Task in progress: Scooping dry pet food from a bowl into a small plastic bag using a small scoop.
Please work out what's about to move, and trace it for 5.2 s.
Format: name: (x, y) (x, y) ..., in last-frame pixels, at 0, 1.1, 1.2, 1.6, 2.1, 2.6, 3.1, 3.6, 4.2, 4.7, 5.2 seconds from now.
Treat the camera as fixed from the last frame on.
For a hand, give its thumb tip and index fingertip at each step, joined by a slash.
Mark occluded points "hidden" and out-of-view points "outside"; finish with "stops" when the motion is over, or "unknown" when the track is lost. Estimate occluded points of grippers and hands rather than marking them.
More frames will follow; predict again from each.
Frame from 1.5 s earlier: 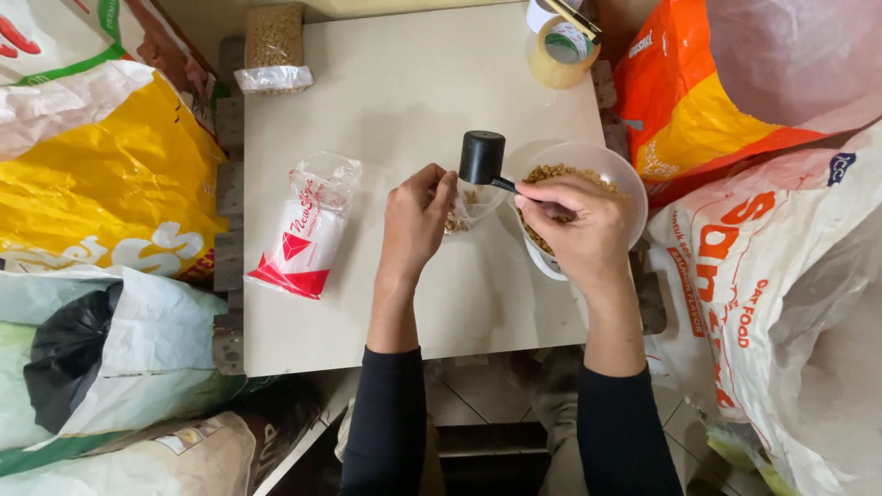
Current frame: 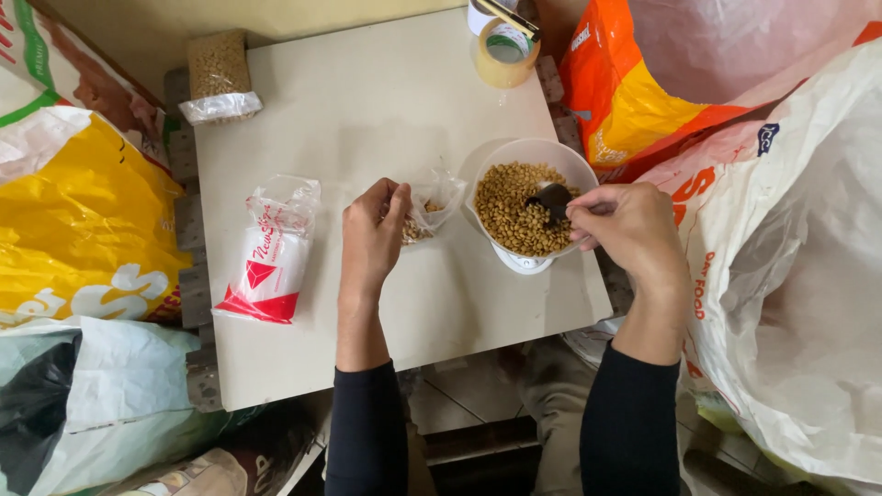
right hand: (576, 218)/(571, 211) (456, 204)/(448, 196) (457, 205)/(452, 195) (545, 185)/(541, 172) (521, 221)/(515, 209) (564, 221)/(558, 203) (572, 207)/(569, 194) (565, 225)/(563, 217) (521, 186)/(519, 173) (463, 205)/(454, 194) (566, 184)/(563, 171)

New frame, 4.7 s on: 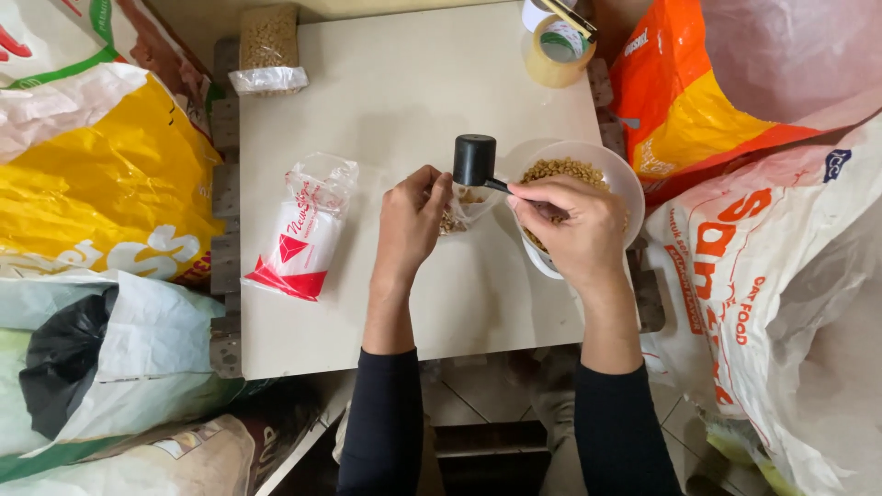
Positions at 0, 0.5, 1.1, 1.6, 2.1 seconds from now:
right hand: (516, 198)/(509, 186) (620, 189)/(619, 175) (655, 229)/(653, 215) (625, 232)/(619, 224) (612, 195)/(610, 189)

